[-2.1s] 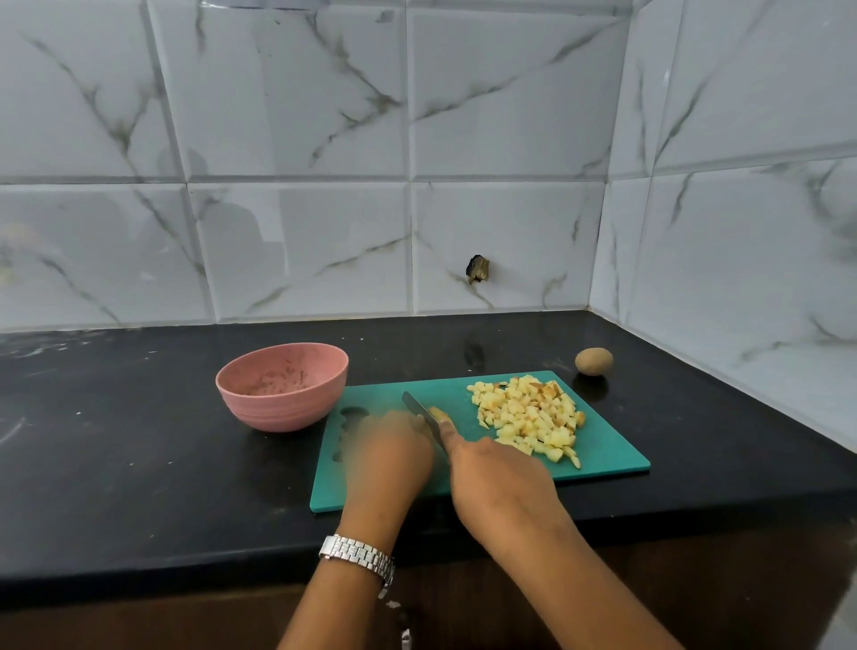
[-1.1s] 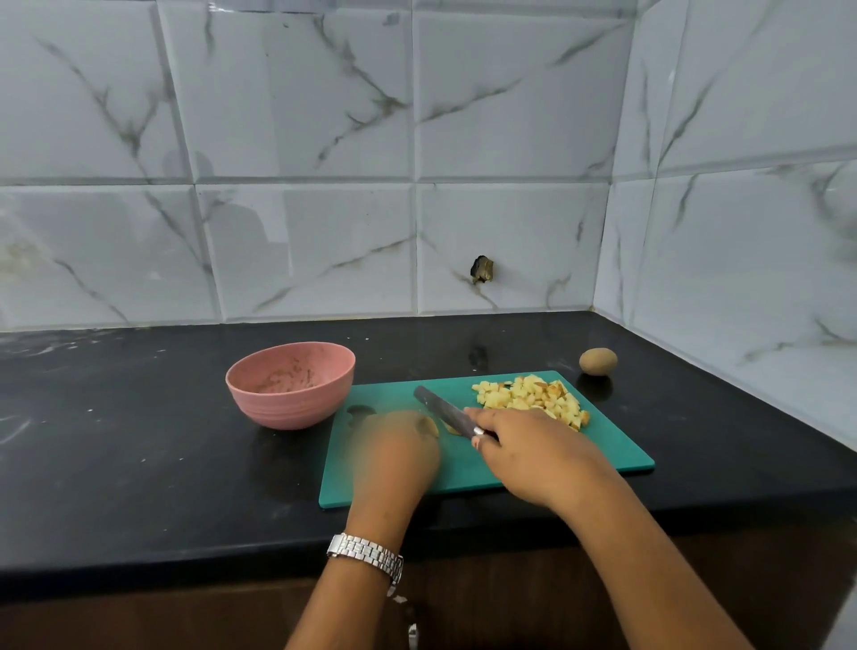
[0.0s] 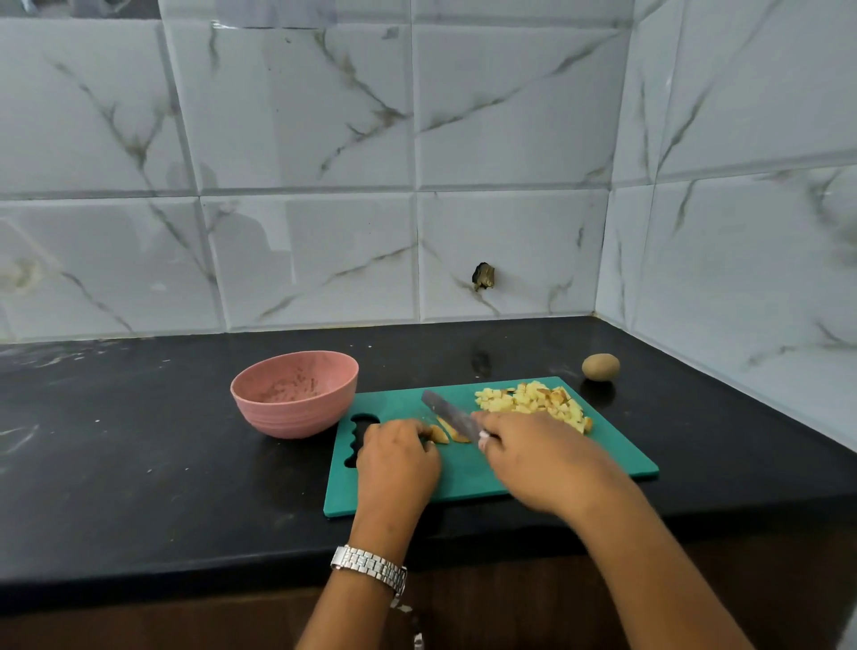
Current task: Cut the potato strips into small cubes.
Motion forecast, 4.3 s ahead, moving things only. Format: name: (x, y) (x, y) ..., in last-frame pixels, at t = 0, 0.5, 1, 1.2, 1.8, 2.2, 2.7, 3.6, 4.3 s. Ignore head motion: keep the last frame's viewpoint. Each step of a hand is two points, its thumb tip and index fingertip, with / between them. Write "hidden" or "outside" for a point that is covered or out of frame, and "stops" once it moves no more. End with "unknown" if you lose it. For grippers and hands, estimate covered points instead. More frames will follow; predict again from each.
kitchen knife with black handle: (461, 421) (450, 435) (441, 431) (457, 446) (509, 459) (470, 414) (496, 399) (485, 412) (455, 457)
left hand: (424, 432)/(432, 423) (425, 433)/(434, 430) (424, 433)/(434, 426) (425, 433)/(435, 430) (437, 431)/(437, 417) (436, 426)/(432, 423) (433, 432)/(455, 425) (453, 448)/(450, 422) (434, 443)/(434, 429)
right hand: (478, 428)/(465, 410) (475, 450)/(452, 414) (474, 452)/(444, 411) (491, 474)/(462, 424) (534, 462)/(505, 431) (484, 434)/(477, 395) (514, 426)/(505, 386) (500, 438)/(491, 394) (490, 502)/(466, 432)

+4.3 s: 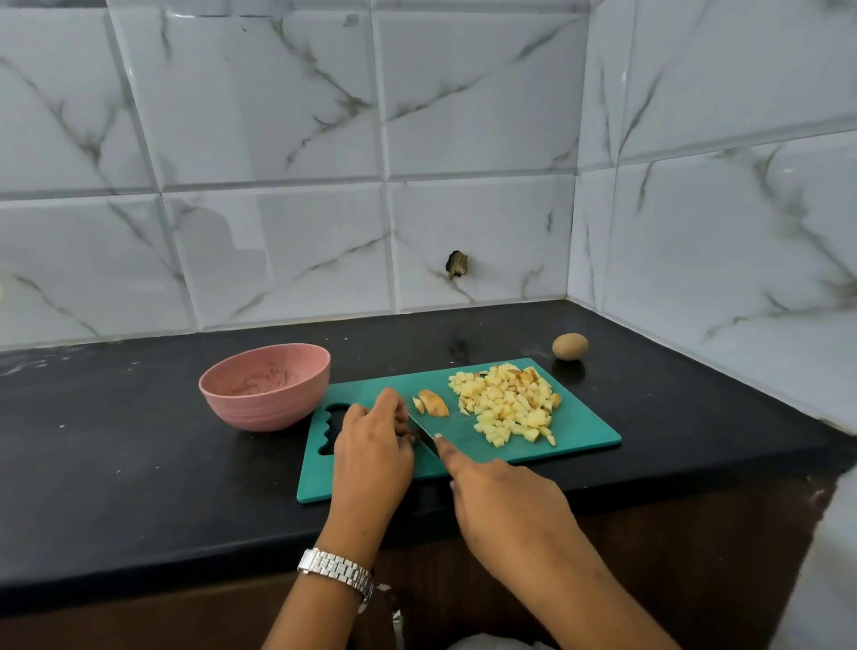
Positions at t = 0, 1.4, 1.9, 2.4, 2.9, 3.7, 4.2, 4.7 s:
kitchen knife with black handle: (426, 438) (478, 460) (463, 417) (424, 430) (412, 424) (452, 444) (495, 435) (458, 420)
bunch of pale potato strips: (418, 405) (417, 405) (425, 429) (430, 430) (428, 427) hidden hidden (424, 420)
left hand: (407, 427)/(405, 413) (380, 401)/(420, 389) (419, 424)/(413, 423) (417, 421)/(418, 419) (406, 418)/(407, 418) (384, 400)/(419, 391) (422, 406)/(431, 395) (422, 424)/(426, 414)
right hand: (461, 479)/(436, 413) (504, 479)/(480, 431) (481, 441)/(466, 389) (472, 477)/(437, 407) (455, 468)/(424, 403) (469, 467)/(454, 415) (511, 459)/(498, 406) (472, 446)/(463, 390)

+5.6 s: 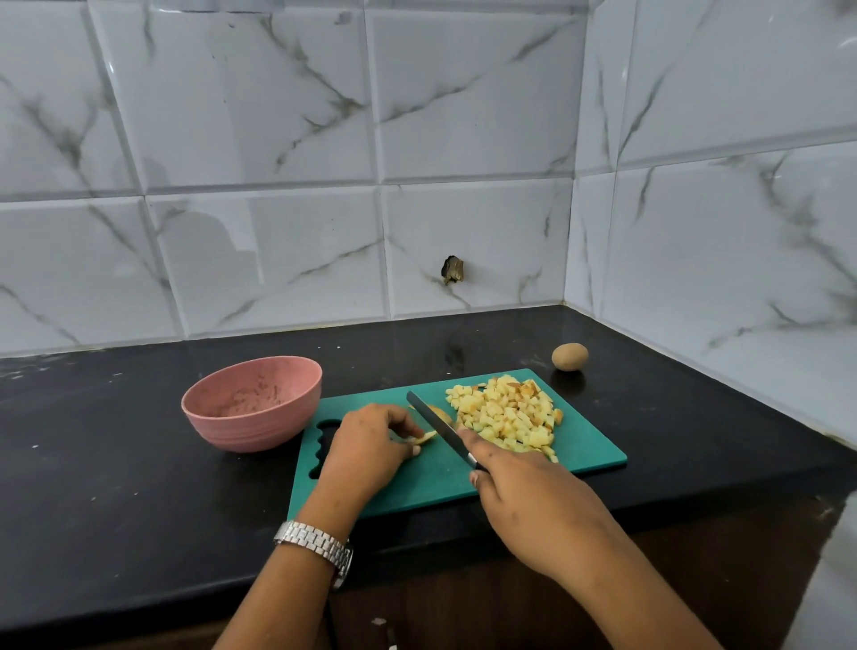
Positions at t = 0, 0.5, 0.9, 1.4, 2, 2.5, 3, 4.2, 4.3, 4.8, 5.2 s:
kitchen knife with black handle: (450, 437) (437, 443) (447, 442) (447, 456) (441, 452) (427, 442) (452, 444) (443, 449) (438, 447) (420, 445) (434, 452)
left hand: (420, 443)/(426, 435) (414, 431)/(422, 426) (413, 430)/(420, 427) (406, 426)/(413, 423) (414, 427)/(419, 422) (413, 427)/(416, 425) (415, 432)/(415, 433) (413, 433)/(413, 433) stops
right hand: (466, 459)/(451, 405) (464, 471)/(442, 417) (483, 486)/(456, 419) (481, 496)/(454, 431) (463, 482)/(446, 425) (477, 502)/(439, 424) (495, 493)/(465, 421) (475, 491)/(450, 420) (472, 487)/(443, 417) (455, 498)/(430, 423) (468, 488)/(439, 422)

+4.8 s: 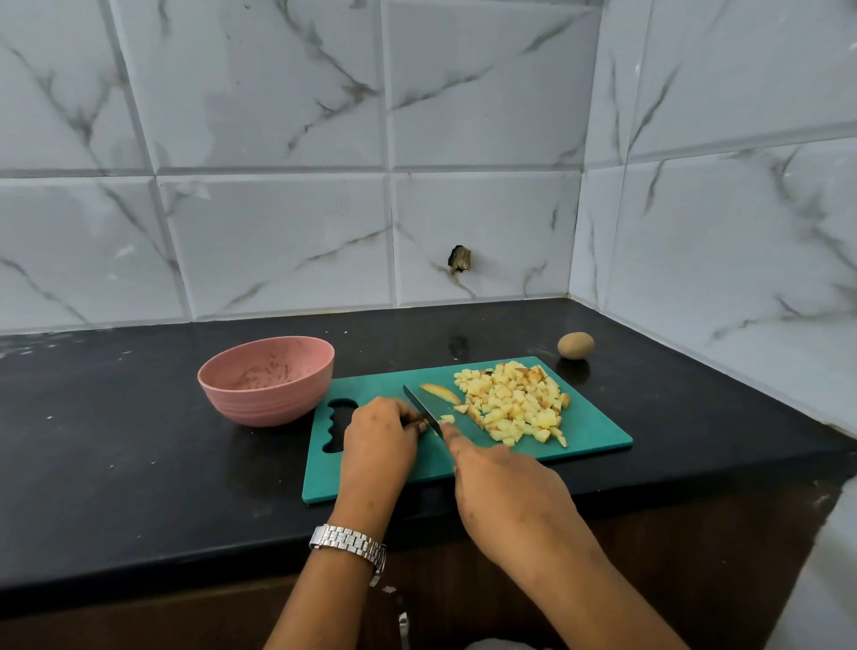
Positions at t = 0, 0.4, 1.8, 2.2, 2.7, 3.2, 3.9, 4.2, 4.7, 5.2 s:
kitchen knife with black handle: (433, 422) (446, 429) (435, 431) (428, 431) (444, 423) (428, 430) (424, 434) (421, 432) (418, 441) (418, 439)
bunch of pale potato strips: (426, 423) (424, 424) (421, 425) (416, 426) (418, 427) (418, 429) (419, 426) (415, 429) (415, 428) (405, 434)
left hand: (419, 412)/(422, 409) (422, 415)/(419, 414) (410, 410)/(415, 408) (409, 412)/(413, 411) (411, 411)/(410, 410) (406, 412)/(407, 405) (404, 412)/(406, 412) (401, 416)/(400, 410) (395, 419)/(397, 421) (392, 418)/(394, 419)
right hand: (466, 473)/(442, 402) (479, 464)/(451, 401) (472, 477)/(447, 408) (465, 485)/(441, 413) (477, 462)/(453, 397) (461, 466)/(437, 401) (475, 490)/(440, 413) (458, 484)/(433, 409) (468, 499)/(430, 420) (451, 486)/(425, 414)

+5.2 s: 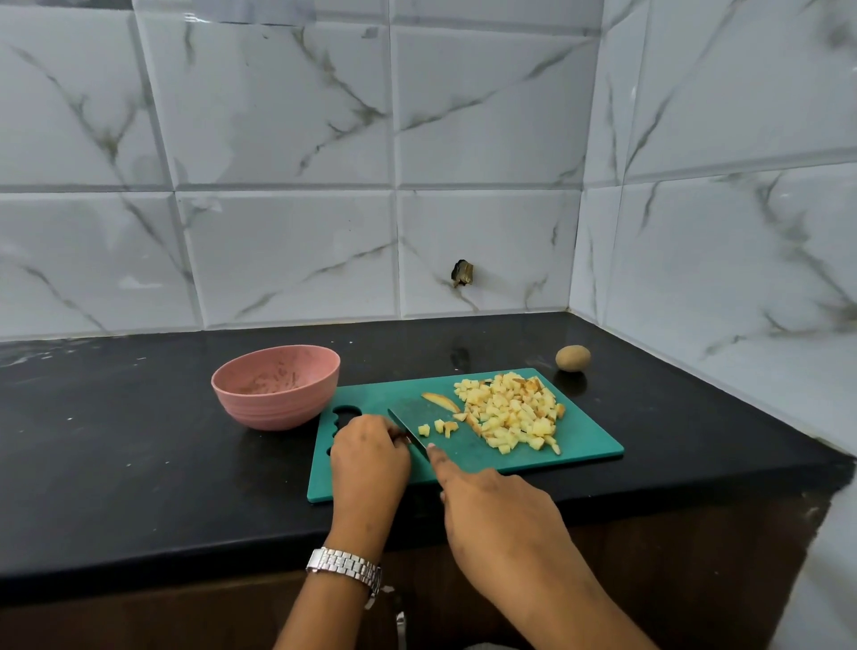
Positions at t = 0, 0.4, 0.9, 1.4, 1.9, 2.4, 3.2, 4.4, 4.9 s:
kitchen knife with black handle: (418, 444) (415, 447) (461, 429) (467, 423) (490, 433) (501, 413) (459, 437) (431, 437) (427, 439)
potato strip with skin: (441, 401) (441, 401) (441, 401) (441, 401) (441, 401) (450, 401) (430, 433) stops
left hand: (393, 424)/(396, 425) (393, 428)/(394, 432) (415, 431)/(435, 408) (419, 430)/(430, 412) (406, 428)/(413, 405) (443, 398)/(438, 394) (420, 419)/(431, 413) (408, 420)/(414, 414) (404, 423)/(409, 418)
right hand: (448, 488)/(425, 420) (458, 500)/(425, 429) (481, 455)/(470, 401) (482, 446)/(474, 394) (507, 449)/(498, 410) (516, 432)/(507, 391) (475, 452)/(463, 407) (465, 482)/(441, 418) (457, 480)/(435, 417)

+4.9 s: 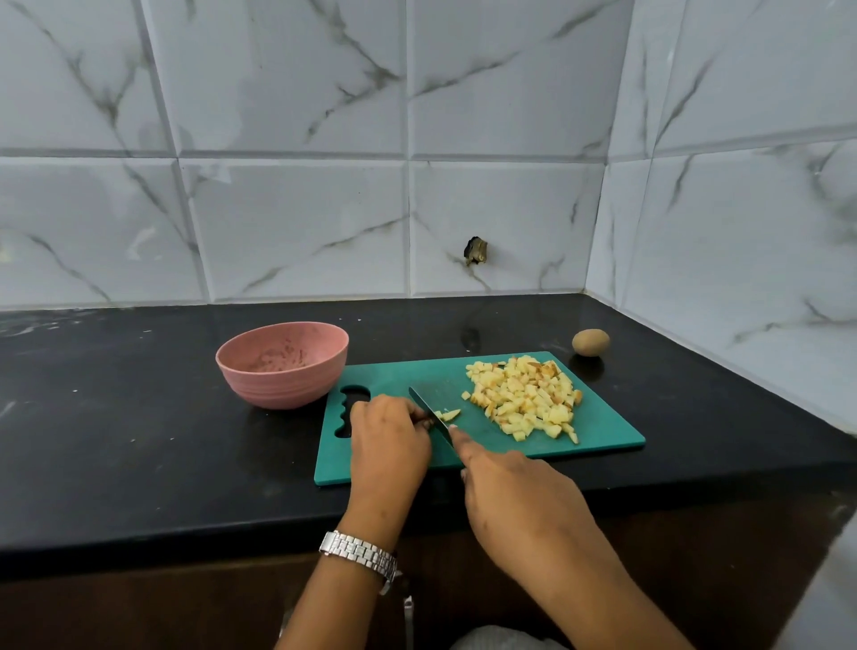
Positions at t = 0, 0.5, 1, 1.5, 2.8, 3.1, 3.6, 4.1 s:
kitchen knife with black handle: (439, 423) (428, 417) (428, 417) (418, 425) (475, 406) (443, 429) (500, 398) (589, 350)
left hand: (415, 406)/(420, 401) (406, 418)/(410, 407) (408, 419)/(396, 404) (399, 417)/(395, 403) (378, 417)/(422, 375) (374, 416)/(415, 390) (441, 408)/(446, 388) (503, 359)/(508, 342)
right hand: (470, 467)/(448, 401) (470, 466)/(440, 397) (460, 452)/(437, 391) (451, 468)/(430, 399) (493, 426)/(481, 379) (462, 448)/(448, 401) (517, 410)/(503, 376) (607, 375)/(597, 338)

